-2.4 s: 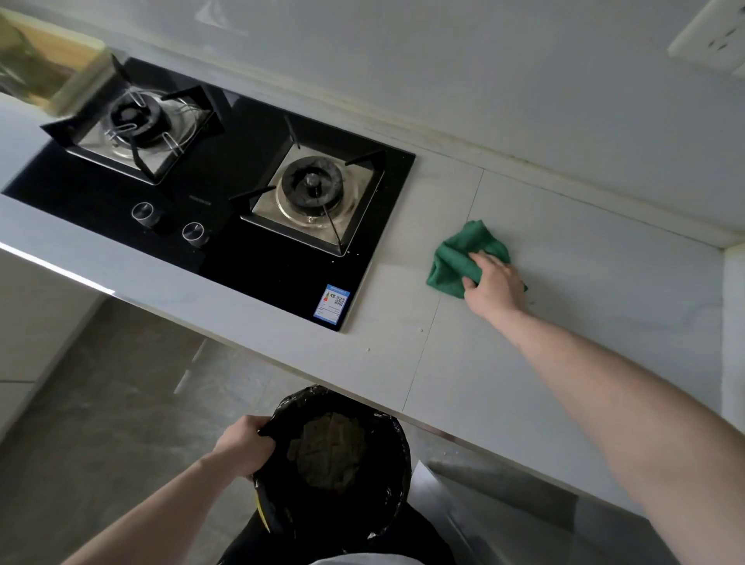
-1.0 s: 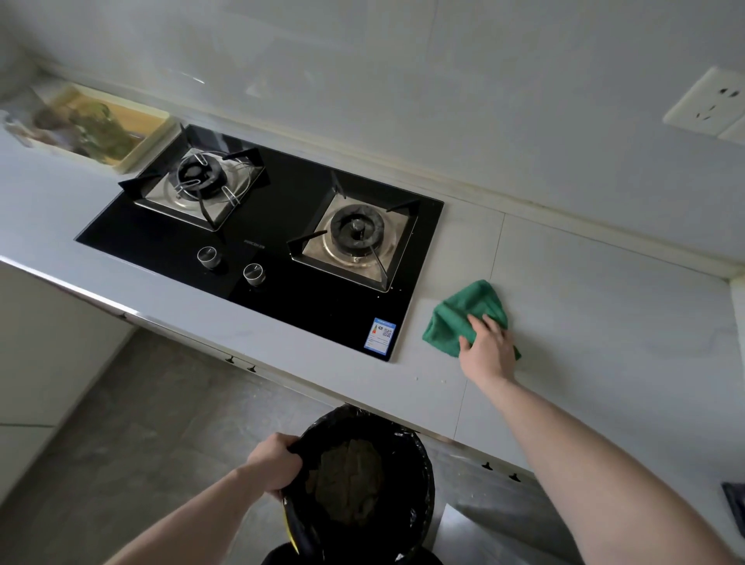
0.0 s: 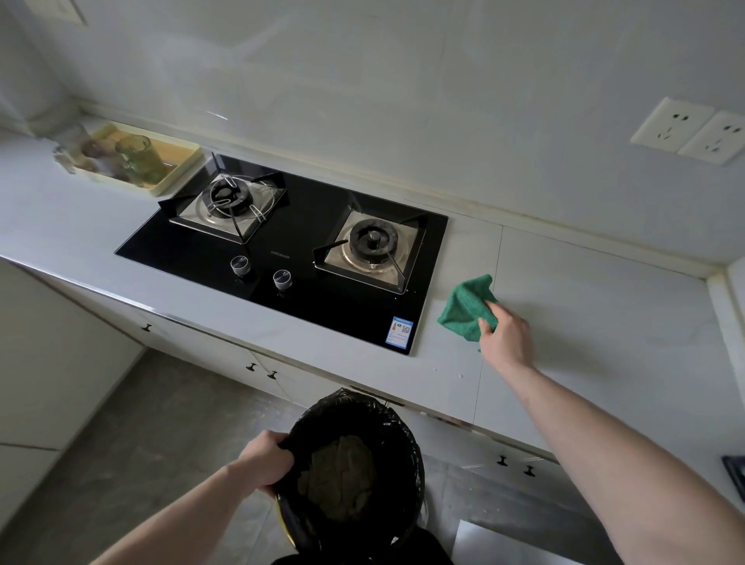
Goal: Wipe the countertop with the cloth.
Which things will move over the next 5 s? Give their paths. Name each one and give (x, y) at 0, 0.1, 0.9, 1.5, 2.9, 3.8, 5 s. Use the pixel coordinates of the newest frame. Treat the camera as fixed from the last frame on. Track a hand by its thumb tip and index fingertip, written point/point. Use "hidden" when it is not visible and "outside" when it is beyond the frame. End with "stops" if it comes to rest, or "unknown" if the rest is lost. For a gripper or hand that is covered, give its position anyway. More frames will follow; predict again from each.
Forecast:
green cloth: (469, 308) (468, 306) (358, 340) (353, 469) (371, 338) (420, 294) (463, 268)
small trash bin with black liner: (349, 475) (350, 472) (343, 485) (333, 512) (342, 466) stops
left hand: (274, 463)/(302, 461) (276, 462)/(301, 459) (283, 488)/(296, 482) (289, 509)/(301, 502) (337, 326)/(340, 305) (360, 312)/(350, 293) (375, 292)/(346, 284)
right hand: (484, 321)/(486, 305) (482, 319)/(484, 304) (385, 357)/(375, 330) (367, 476)/(361, 456) (390, 354)/(384, 328) (415, 305)/(411, 294) (460, 281)/(458, 270)

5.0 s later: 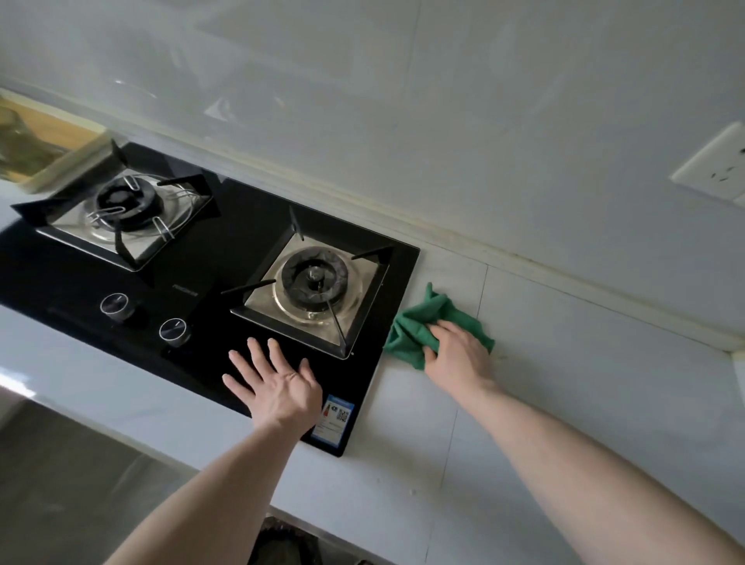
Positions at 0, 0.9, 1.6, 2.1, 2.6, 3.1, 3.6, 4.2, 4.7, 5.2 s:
green cloth: (431, 327) (426, 294) (436, 268) (459, 262) (415, 259) (505, 287) (495, 291) (540, 391) (673, 387) (563, 384)
left hand: (305, 358)/(269, 341) (359, 391)/(270, 336) (356, 391)/(270, 333) (377, 385)/(284, 339) (383, 383)/(284, 340) (387, 378)/(283, 338) (384, 379)/(285, 339) (388, 393)/(331, 332) (463, 401)/(450, 336) (460, 410)/(455, 328)
right hand: (425, 346)/(425, 328) (422, 317)/(419, 310) (424, 289)/(429, 282) (465, 277)/(477, 272) (408, 276)/(417, 261) (502, 297)/(503, 296) (489, 306)/(488, 299) (541, 409)/(537, 404) (684, 418)/(688, 397) (554, 403)/(554, 377)

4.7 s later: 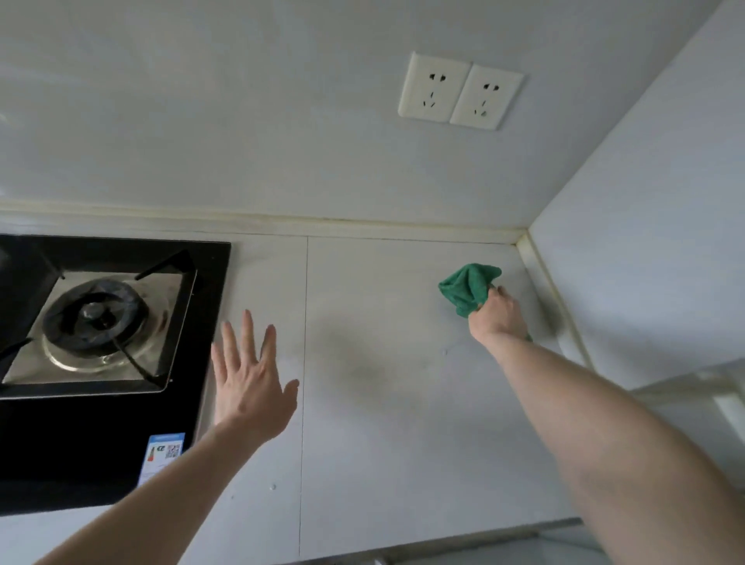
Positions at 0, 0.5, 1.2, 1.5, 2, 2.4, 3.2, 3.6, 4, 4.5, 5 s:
green cloth: (471, 289) (391, 321) (516, 288) (527, 322) (446, 320) (539, 360) (495, 276) (448, 305) (433, 259) (442, 264) (375, 339)
left hand: (298, 377)/(265, 321) (306, 385)/(284, 309) stops
right hand: (483, 310)/(484, 293) (387, 341)/(384, 319) (513, 308)/(517, 299) (511, 340)/(524, 341) (460, 343)/(457, 337) (525, 381)/(540, 366) (506, 296)/(510, 284) (439, 327)/(449, 307) (452, 279)/(451, 258) (434, 283)/(436, 264) (383, 353)/(369, 333)

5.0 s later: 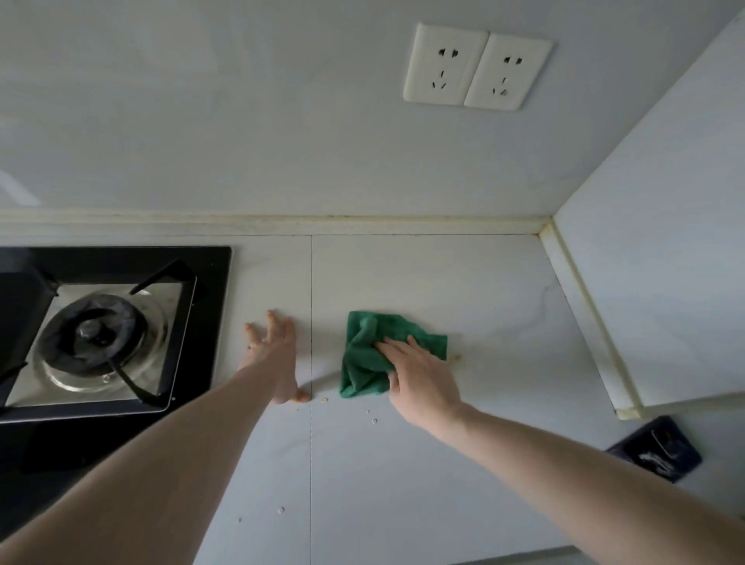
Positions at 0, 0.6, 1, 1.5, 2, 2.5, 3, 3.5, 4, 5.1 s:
green cloth: (384, 351) (365, 334) (425, 331) (499, 358) (394, 433) (384, 451) (304, 526) outside outside outside
left hand: (310, 397)/(284, 316) (307, 397)/(285, 316) (310, 397)/(285, 315) (312, 396)/(285, 314) (313, 396)/(285, 331) (233, 482)/(274, 456) outside outside outside outside
right hand: (392, 366)/(377, 344) (365, 354)/(353, 335) (454, 342)/(439, 325) (493, 376)/(493, 366) (385, 459)/(385, 446) (381, 470)/(378, 472) outside/(322, 543) outside outside outside

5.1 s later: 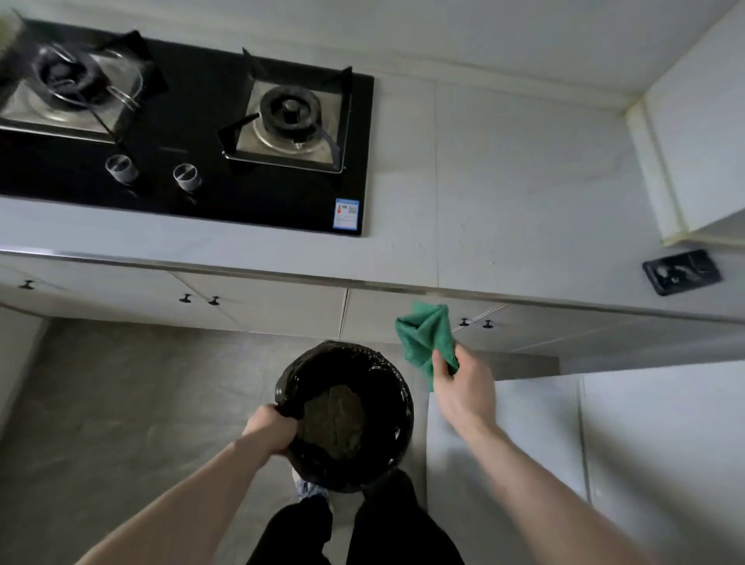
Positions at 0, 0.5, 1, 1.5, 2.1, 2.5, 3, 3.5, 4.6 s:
green cloth: (427, 339) (533, 198) (508, 209) (475, 239) (471, 201) (483, 156) (452, 204) (408, 280) (397, 260)
small trash bin with black liner: (343, 416) (370, 377) (392, 372) (398, 368) (397, 369) (399, 372) (400, 370) (399, 372) (384, 369)
left hand: (288, 425)/(292, 429) (324, 389)/(332, 386) (343, 384)/(350, 381) (349, 375)/(360, 368) (346, 372)/(360, 365) (350, 372)/(362, 366) (350, 370)/(361, 362) (349, 371)/(358, 362) (326, 372)/(340, 358)
right hand: (439, 349)/(438, 352) (548, 218)/(544, 217) (498, 217)/(499, 215) (469, 251)/(472, 257) (477, 194)/(489, 210) (480, 158)/(485, 167) (450, 221)/(442, 207) (429, 283)/(429, 289) (409, 272)/(384, 260)

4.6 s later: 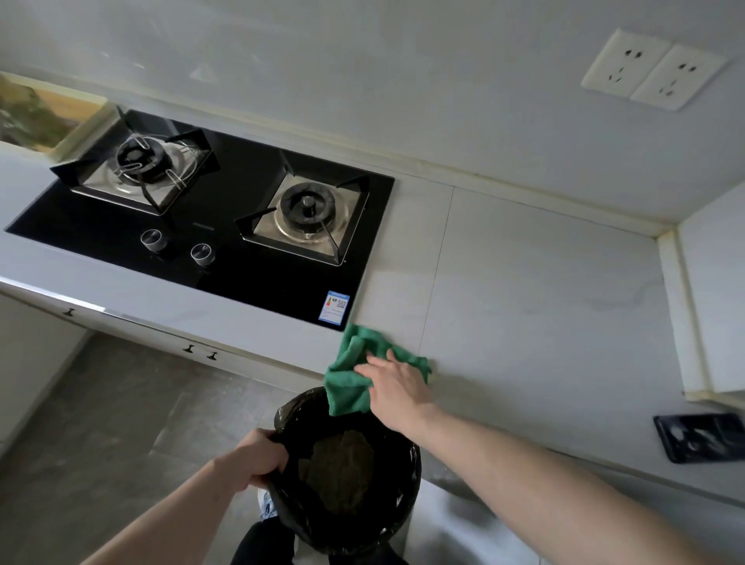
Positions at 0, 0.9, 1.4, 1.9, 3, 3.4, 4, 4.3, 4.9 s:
green cloth: (367, 368) (520, 312) (427, 396) (531, 355) (415, 323) (376, 380) (333, 290) (316, 304) (268, 358)
small trash bin with black liner: (346, 471) (357, 472) (364, 477) (364, 478) (347, 474) (326, 468) (251, 452) (205, 442) (205, 444)
left hand: (269, 473)/(292, 458) (283, 474)/(304, 466) (292, 472)/(309, 465) (297, 468)/(310, 465) (271, 477)/(288, 469) (251, 483)/(269, 473) (171, 482)/(190, 470) (128, 466)/(142, 457) (128, 477)/(144, 466)
right hand: (375, 384)/(355, 365) (526, 331)/(525, 321) (432, 427)/(427, 400) (546, 368)/(549, 353) (434, 328)/(432, 317) (384, 405)/(375, 392) (353, 302)/(350, 290) (306, 319)/(309, 300) (290, 361)/(280, 349)

